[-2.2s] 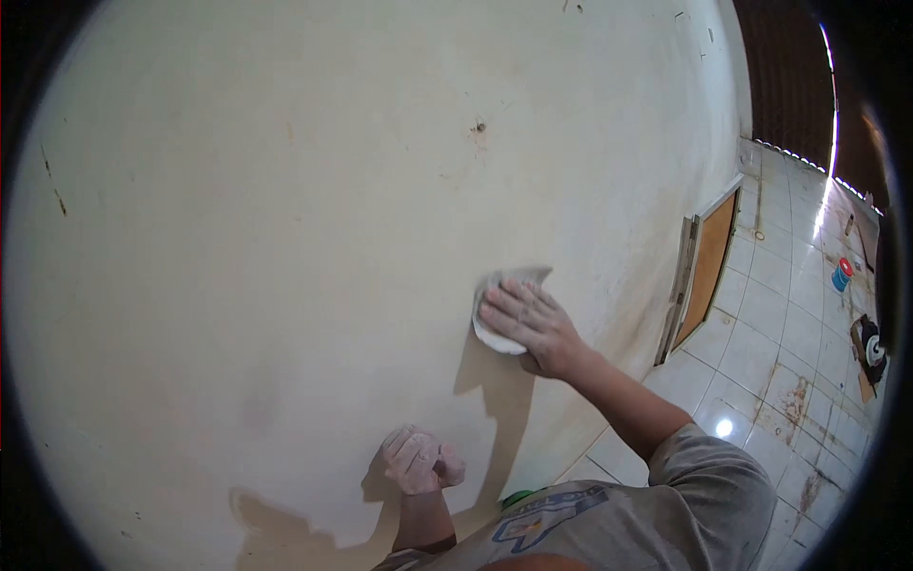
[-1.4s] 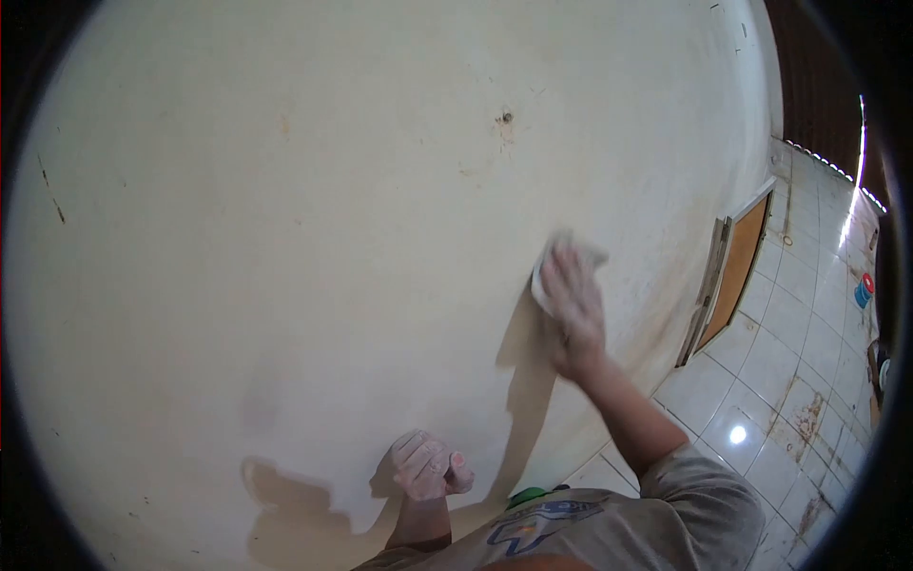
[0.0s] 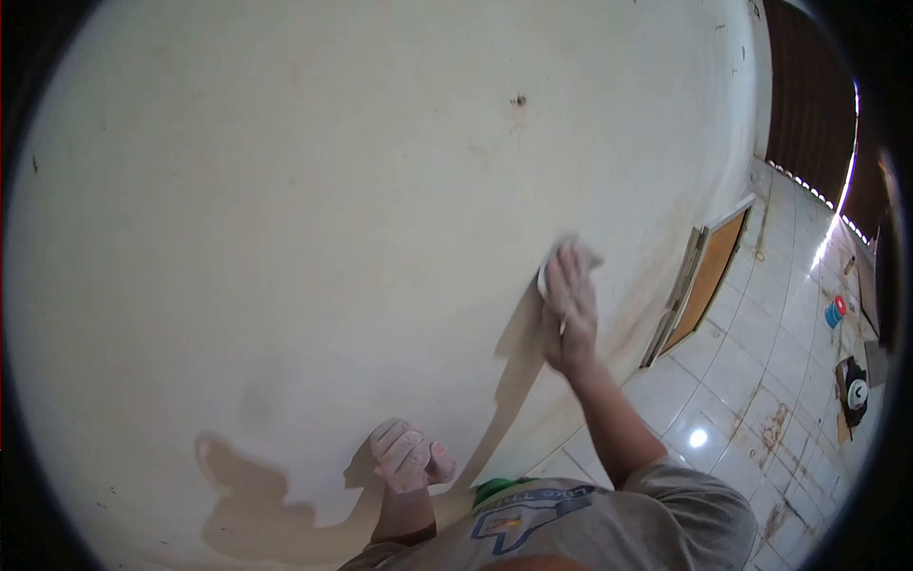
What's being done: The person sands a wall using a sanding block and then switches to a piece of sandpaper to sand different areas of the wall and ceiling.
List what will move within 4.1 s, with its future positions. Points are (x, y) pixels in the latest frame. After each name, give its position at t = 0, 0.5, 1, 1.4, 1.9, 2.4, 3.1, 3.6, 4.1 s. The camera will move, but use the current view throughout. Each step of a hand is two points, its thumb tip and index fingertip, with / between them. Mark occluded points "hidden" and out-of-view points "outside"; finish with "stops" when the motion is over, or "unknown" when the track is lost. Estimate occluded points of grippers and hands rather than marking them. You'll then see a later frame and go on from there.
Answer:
folded gray sandpaper sheet: (568, 266) (551, 325) (572, 263) (584, 249) (521, 298) (542, 313) (546, 318) (553, 293) (574, 243)
right hand: (554, 298)/(551, 260) (534, 351)/(540, 315) (552, 303)/(559, 260) (566, 295)/(566, 249) (501, 340)/(496, 292) (529, 341)/(528, 302) (534, 346)/(535, 307) (536, 329)/(540, 287) (560, 292)/(562, 243)

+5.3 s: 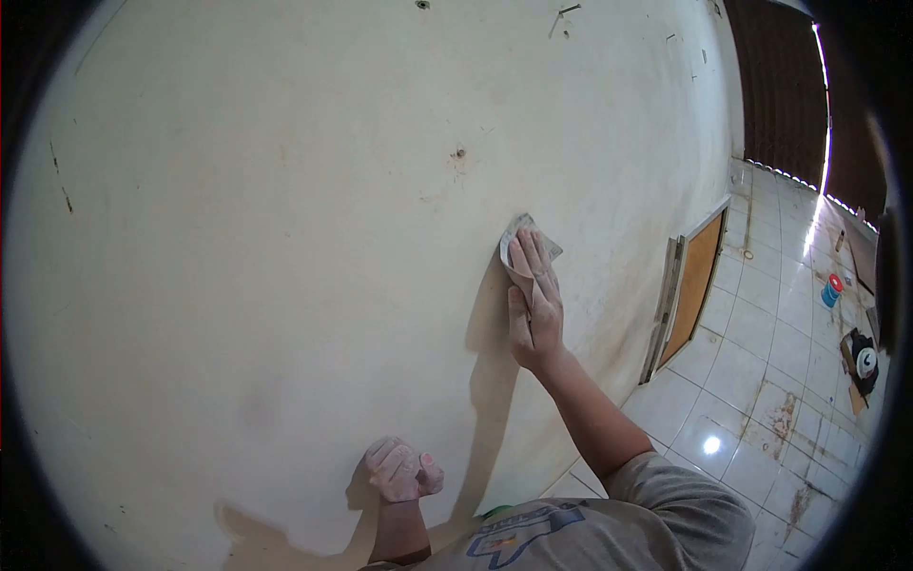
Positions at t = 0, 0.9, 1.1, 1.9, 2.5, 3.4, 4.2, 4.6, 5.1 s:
folded gray sandpaper sheet: (528, 248) (522, 337) (522, 282) (522, 283) (533, 255) (532, 193) (530, 538) (505, 551) (672, 464)
left hand: (420, 453)/(414, 467) (422, 452)/(415, 466) (421, 452)/(415, 464) (423, 451)/(420, 465) (422, 454)/(415, 466) (441, 456)/(423, 456) (500, 543)/(519, 521) (506, 551)/(515, 533) (668, 482)/(662, 463)
right hand: (518, 293)/(516, 247) (515, 360)/(512, 328) (514, 318)/(510, 280) (507, 328)/(510, 284) (515, 300)/(517, 256) (518, 244)/(514, 192) (546, 532)/(532, 532) (515, 554)/(521, 547) (677, 465)/(672, 464)

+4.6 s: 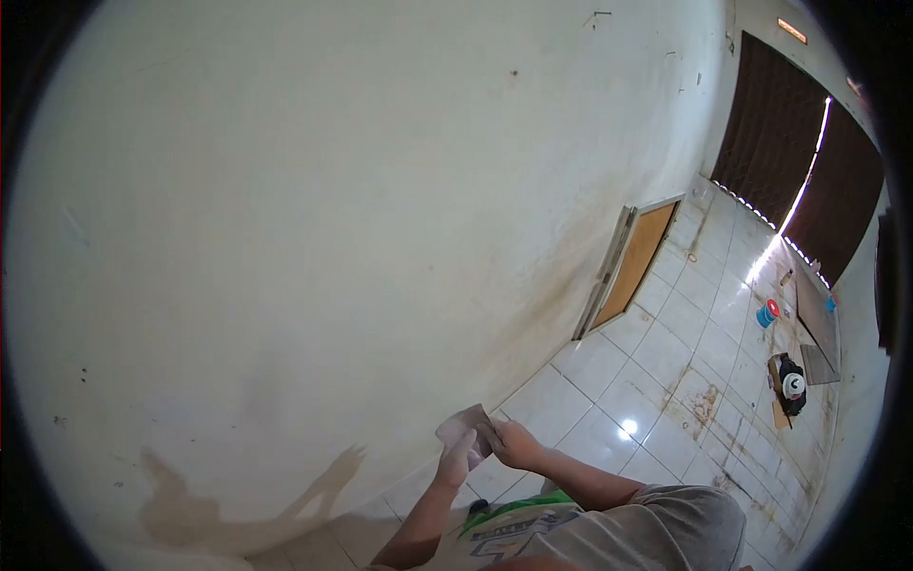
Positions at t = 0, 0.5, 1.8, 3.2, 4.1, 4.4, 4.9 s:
folded gray sandpaper sheet: (469, 433) (612, 376) (513, 107) (517, 111) (516, 31) (517, 82) (516, 39)
left hand: (472, 430)/(477, 417) (608, 391)/(602, 376) (515, 126)/(507, 86) (528, 129)/(516, 91) (527, 62)/(516, 25) (532, 104)/(516, 72) (535, 56)/(510, 27)
right hand: (482, 432)/(484, 430) (617, 375)/(611, 377) (602, 254)/(598, 264) (575, 256)/(576, 263) (587, 260)/(584, 260) (590, 250)/(586, 255) (598, 247)/(583, 261)

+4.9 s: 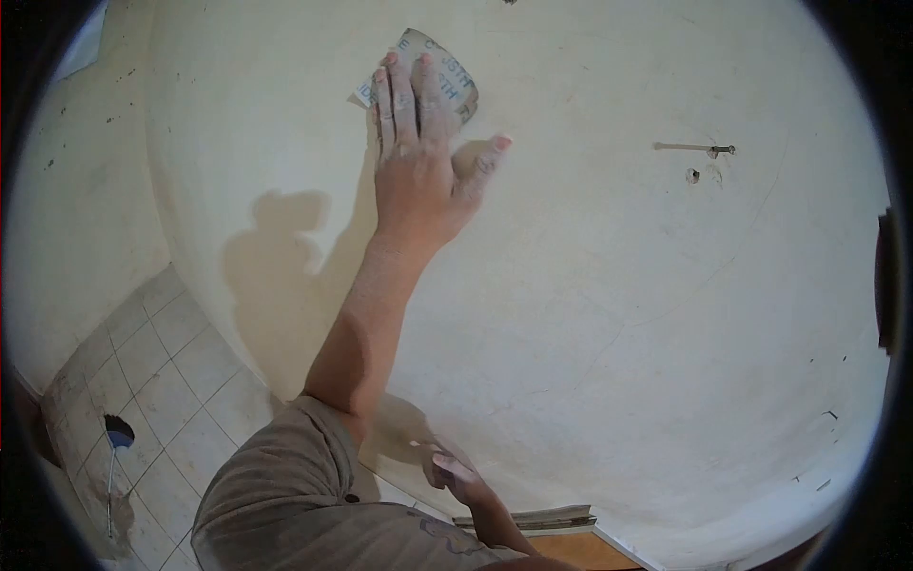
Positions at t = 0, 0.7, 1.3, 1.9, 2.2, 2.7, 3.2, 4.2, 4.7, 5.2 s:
folded gray sandpaper sheet: (421, 86) (419, 79) (417, 85) (415, 366) (465, 257) (385, 437) (347, 323) (428, 306) (451, 336) (451, 366)
left hand: (502, 148)/(421, 67) (487, 153)/(429, 67) (484, 156)/(438, 74) (414, 382)/(431, 360) (460, 294)/(478, 250) (377, 458)/(395, 444) (359, 345)/(349, 315) (453, 339)/(442, 303) (461, 357)/(452, 321) (451, 383)/(451, 348)
right hand: (434, 458)/(414, 444) (423, 440)/(402, 440) (434, 447)/(415, 441) (453, 471)/(439, 465) (454, 461)/(455, 446) (444, 498)/(442, 482) (506, 523)/(491, 514) (649, 524)/(600, 530) (568, 495)/(514, 492) (557, 466)/(529, 480)

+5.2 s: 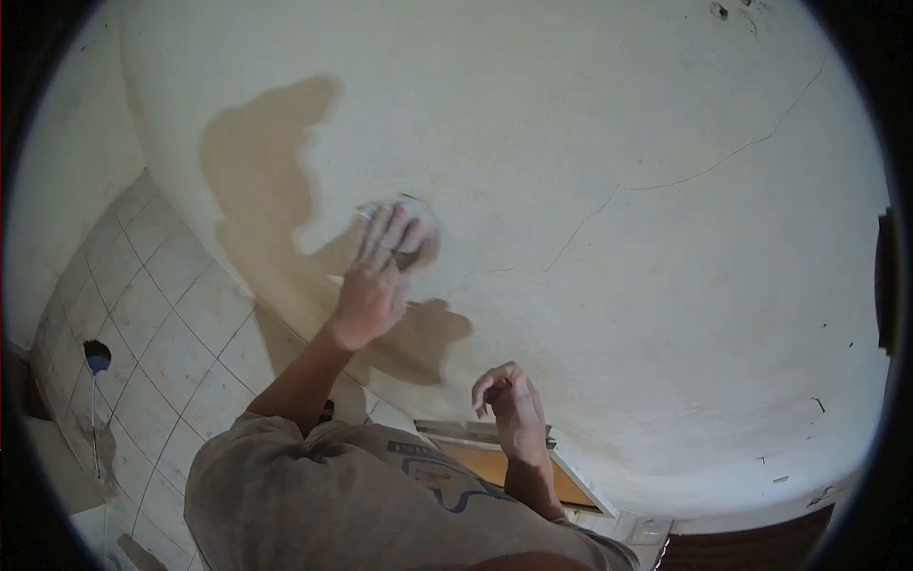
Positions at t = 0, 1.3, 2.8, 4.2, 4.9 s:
folded gray sandpaper sheet: (402, 231) (355, 146) (406, 222) (386, 284) (414, 268)
left hand: (401, 253)/(404, 209) (373, 196)/(353, 154) (422, 256)/(416, 212) (404, 306)/(404, 275) (435, 293)/(426, 254)
right hand: (520, 374)/(485, 387) (545, 391)/(533, 424) (482, 416)/(466, 436) (478, 406)/(475, 414) (488, 411)/(492, 413)

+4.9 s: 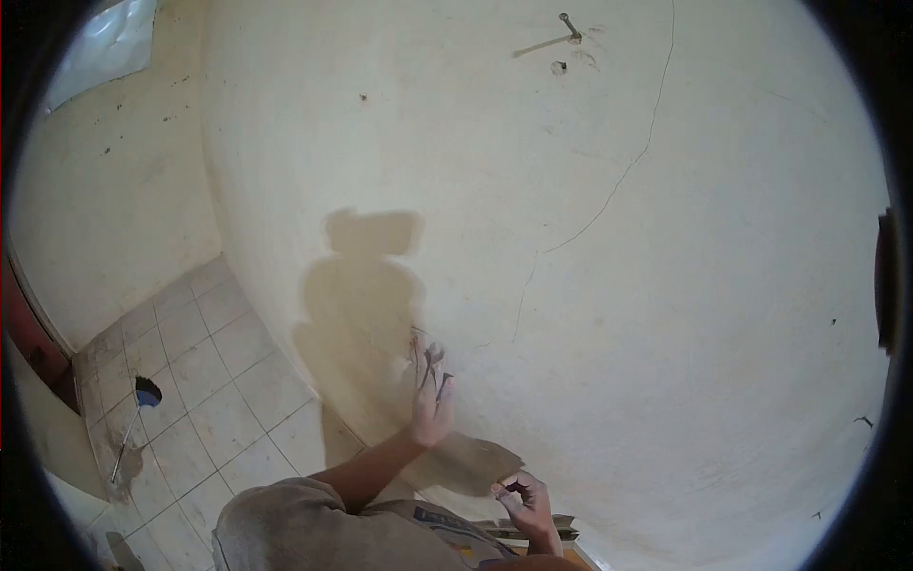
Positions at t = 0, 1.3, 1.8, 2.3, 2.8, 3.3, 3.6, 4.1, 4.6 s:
folded gray sandpaper sheet: (425, 351) (449, 376) (429, 359) (406, 326) (407, 271) (418, 281) (410, 378) (420, 287) (411, 253)
left hand: (443, 373)/(434, 339) (458, 399)/(470, 375) (441, 380)/(450, 357) (424, 342)/(430, 318) (424, 313)/(428, 278) (434, 318)/(434, 282) (421, 390)/(420, 365) (432, 315)/(431, 286) (420, 285)/(430, 258)
right hand: (493, 487)/(497, 490) (470, 495)/(463, 487) (468, 493)/(445, 474) (453, 476)/(439, 466) (469, 478)/(477, 445) (483, 489)/(476, 479) (492, 488)/(480, 476) (485, 473)/(475, 465) (478, 467)/(472, 463)

